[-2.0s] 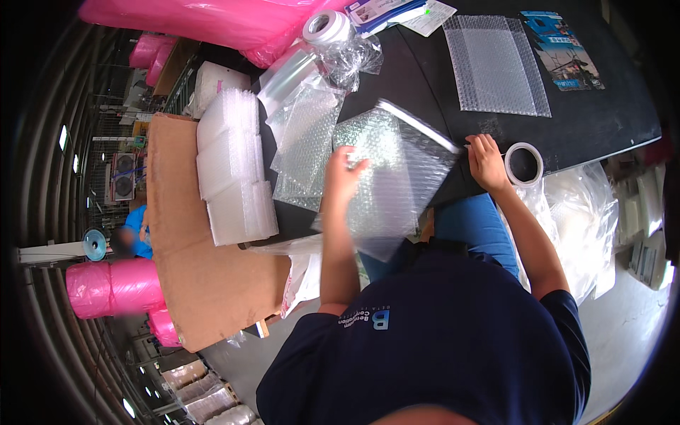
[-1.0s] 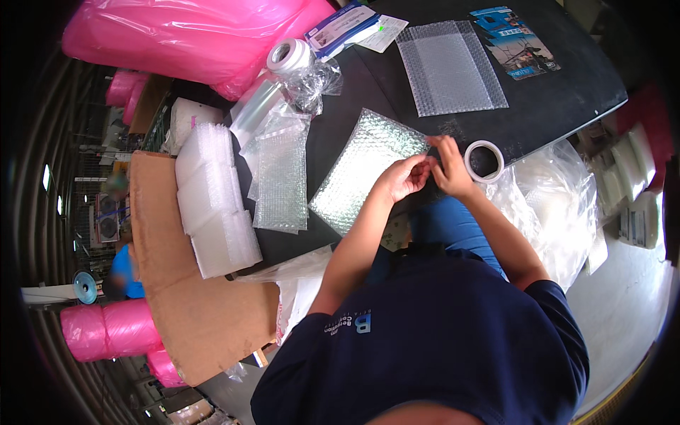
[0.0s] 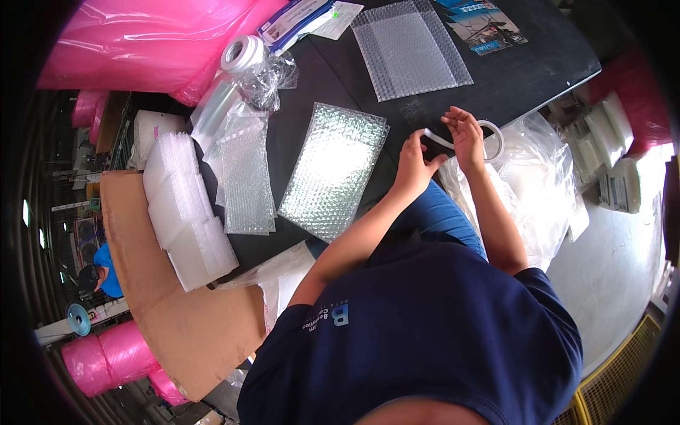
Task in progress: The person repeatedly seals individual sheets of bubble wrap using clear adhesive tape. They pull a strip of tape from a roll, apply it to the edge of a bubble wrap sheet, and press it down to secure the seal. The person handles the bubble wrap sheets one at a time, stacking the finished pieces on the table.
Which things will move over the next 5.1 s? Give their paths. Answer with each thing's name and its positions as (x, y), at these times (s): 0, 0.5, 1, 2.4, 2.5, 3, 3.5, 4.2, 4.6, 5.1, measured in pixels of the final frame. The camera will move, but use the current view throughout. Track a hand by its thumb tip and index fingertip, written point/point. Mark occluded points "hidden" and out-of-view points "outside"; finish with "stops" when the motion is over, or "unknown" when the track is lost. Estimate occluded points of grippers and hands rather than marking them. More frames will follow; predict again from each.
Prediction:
roll of white tape: (484, 141) (477, 140) (457, 160) (441, 153) (442, 153) (442, 153) (442, 152) (444, 143) (451, 135) (451, 135)
left hand: (441, 151)/(423, 136) (417, 142)/(418, 140) (369, 150)/(373, 141) (323, 109)/(310, 92) (322, 109)/(309, 93) (324, 110)/(311, 90) (325, 109)/(318, 104) (383, 135)/(369, 120) (389, 133)/(369, 118) (378, 131)/(355, 116)
right hand: (463, 123)/(453, 109) (487, 116)/(480, 99) (463, 157)/(453, 141) (398, 150)/(402, 154) (398, 150)/(402, 154) (401, 151)/(404, 156) (402, 154)/(403, 158) (426, 128)/(424, 123) (398, 139)/(398, 137) (411, 120)/(407, 115)

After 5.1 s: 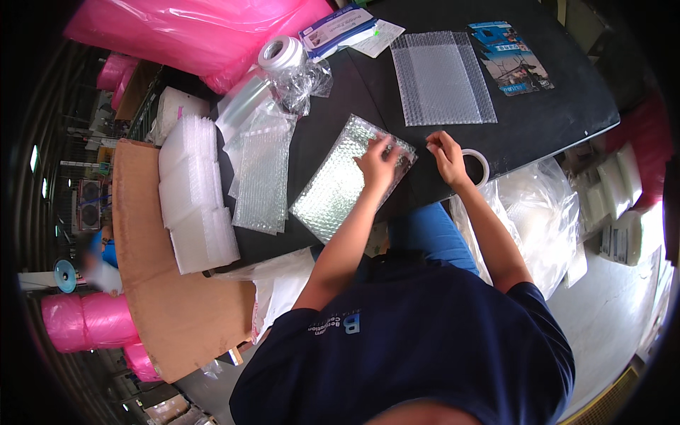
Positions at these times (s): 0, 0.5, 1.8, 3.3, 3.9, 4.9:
small bubble wrap pouch: (353, 181) (349, 187) (280, 181) hidden hidden hidden
stack of bubble wrap pouches: (259, 170) (259, 170) (282, 176) (308, 152) (340, 204) (292, 192)
left hand: (401, 153)/(381, 135) (348, 167)/(325, 154) (272, 184)/(246, 181) (314, 199)/(282, 185) (275, 224)/(293, 204) (307, 226)/(298, 217)
right hand: (433, 148)/(431, 143) (433, 154)/(422, 141) (426, 151)/(427, 144) (333, 175)/(322, 147) (326, 158)/(313, 146) (297, 204)/(278, 158)

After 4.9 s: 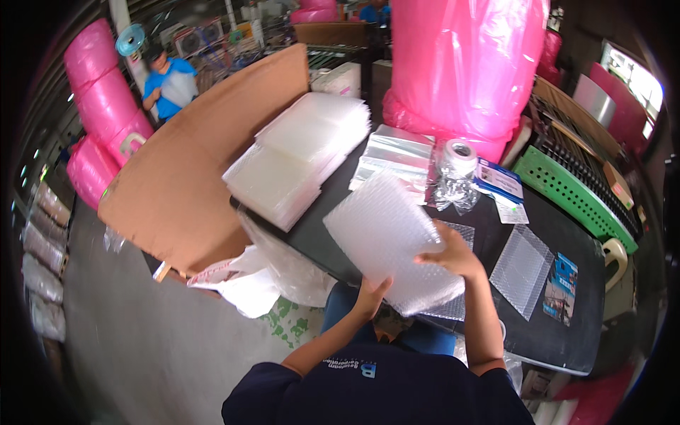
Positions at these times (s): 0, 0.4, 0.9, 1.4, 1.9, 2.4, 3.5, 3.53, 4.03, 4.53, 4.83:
small bubble wrap pouch: (452, 287) (452, 287) (452, 287) (452, 287) (450, 266) (432, 277) (431, 279) stops
stack of bubble wrap pouches: (393, 242) (255, 157) (278, 180) stops
left hand: (389, 275)/(377, 260) (250, 168)/(242, 168) (262, 170)/(257, 177) (259, 169)/(248, 188) (443, 291)/(437, 265) (419, 281)/(422, 278) (464, 260)/(471, 248) (464, 260)/(472, 248) (463, 259)/(473, 247) (464, 261)/(475, 248) (465, 265)/(465, 264)
right hand: (418, 259)/(431, 221) (483, 234)/(487, 220) (506, 287)/(508, 282) (502, 300)/(508, 295) (496, 327)/(502, 318) (513, 326)/(517, 318) (446, 341)/(453, 333) (445, 342)/(453, 334) (445, 342)/(455, 335) (442, 344)/(453, 337) (437, 343)/(447, 339)

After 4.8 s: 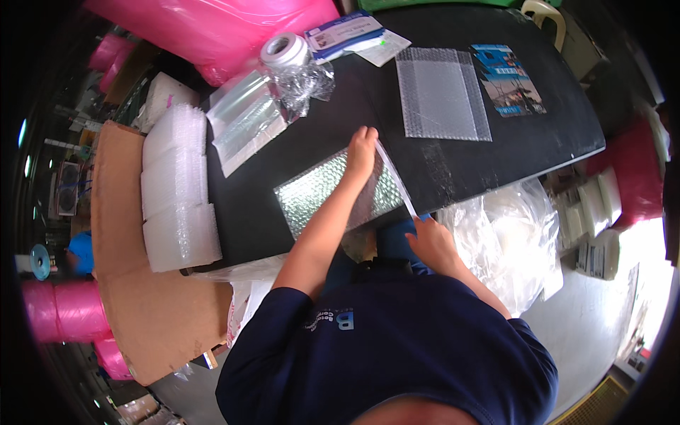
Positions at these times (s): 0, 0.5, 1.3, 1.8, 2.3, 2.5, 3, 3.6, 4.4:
roll of white tape: hidden hidden (405, 176) (405, 176) (405, 176) (405, 176) (405, 176) (404, 180) (409, 191)
small bubble wrap pouch: (342, 193) (319, 210) (294, 222) (298, 222) (299, 217) (301, 215) (300, 215) (297, 218) (258, 200)
left hand: (376, 139)/(373, 138) (385, 179)/(351, 150) (352, 177)/(332, 171) (358, 180)/(336, 169) (355, 179)/(336, 169) (357, 180)/(338, 169) (355, 181)/(336, 169) (361, 186)/(336, 169) (395, 192)/(365, 168)
right hand: (409, 236)/(418, 222) (411, 225)/(413, 210) (364, 187)/(359, 180) (357, 185)/(363, 184) (356, 181)/(358, 179) (359, 180)/(359, 178) (357, 178)/(358, 177) (378, 174)/(390, 149) (386, 182)/(379, 164)

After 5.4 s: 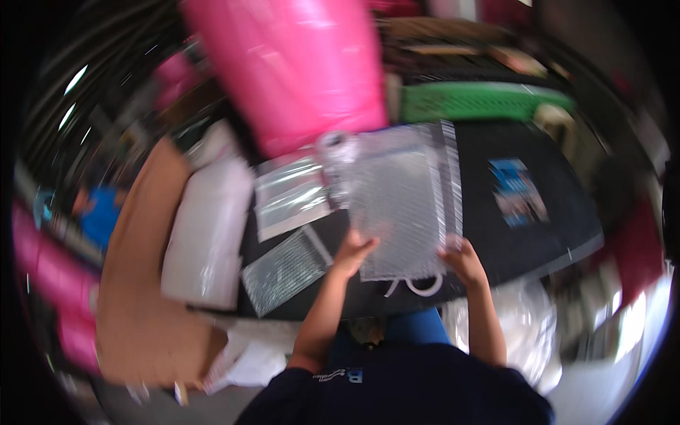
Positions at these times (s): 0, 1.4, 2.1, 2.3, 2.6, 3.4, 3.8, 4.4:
roll of white tape: (424, 280) (440, 273) (409, 301) hidden hidden hidden hidden hidden
large bubble wrap pouch: (404, 202) (367, 286) stops
left hand: (377, 241)/(364, 211) (393, 257)/(401, 266) (365, 293)/(367, 290) (383, 254)/(385, 249) (396, 237)/(401, 218) stops
right hand: (438, 253)/(441, 245) (460, 257)/(453, 244) (423, 297)/(412, 290) (427, 318)/(422, 303) (426, 322)/(429, 304) (421, 324)/(429, 306) (425, 327)/(433, 309) (426, 327)/(434, 308)

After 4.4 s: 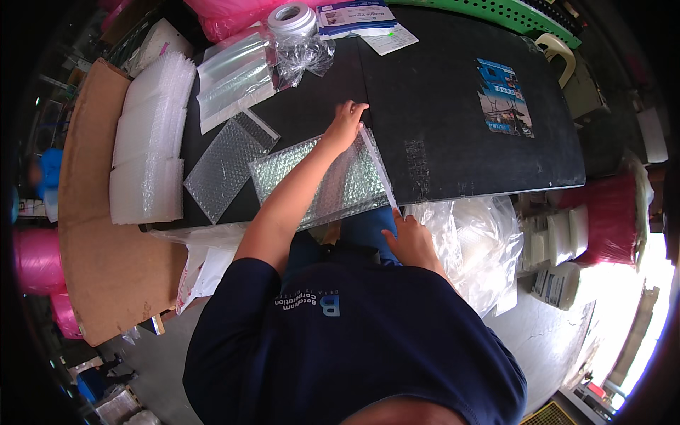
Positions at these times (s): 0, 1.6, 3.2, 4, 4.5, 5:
roll of white tape: hidden (422, 153) (428, 152) (419, 156) (420, 134) (432, 236)
large bubble wrap pouch: (320, 181) (309, 177) (234, 158) stops
left hand: (358, 120)/(366, 104) (374, 158)/(361, 142) (378, 126)/(378, 138) (388, 138)/(386, 138) (358, 148)/(352, 142) (342, 142)/(348, 122)
right hand: (387, 233)/(398, 211) (382, 162)/(385, 163) (416, 128)/(406, 118) (413, 130)/(415, 112) (432, 124)/(432, 113) (434, 232)/(430, 218)

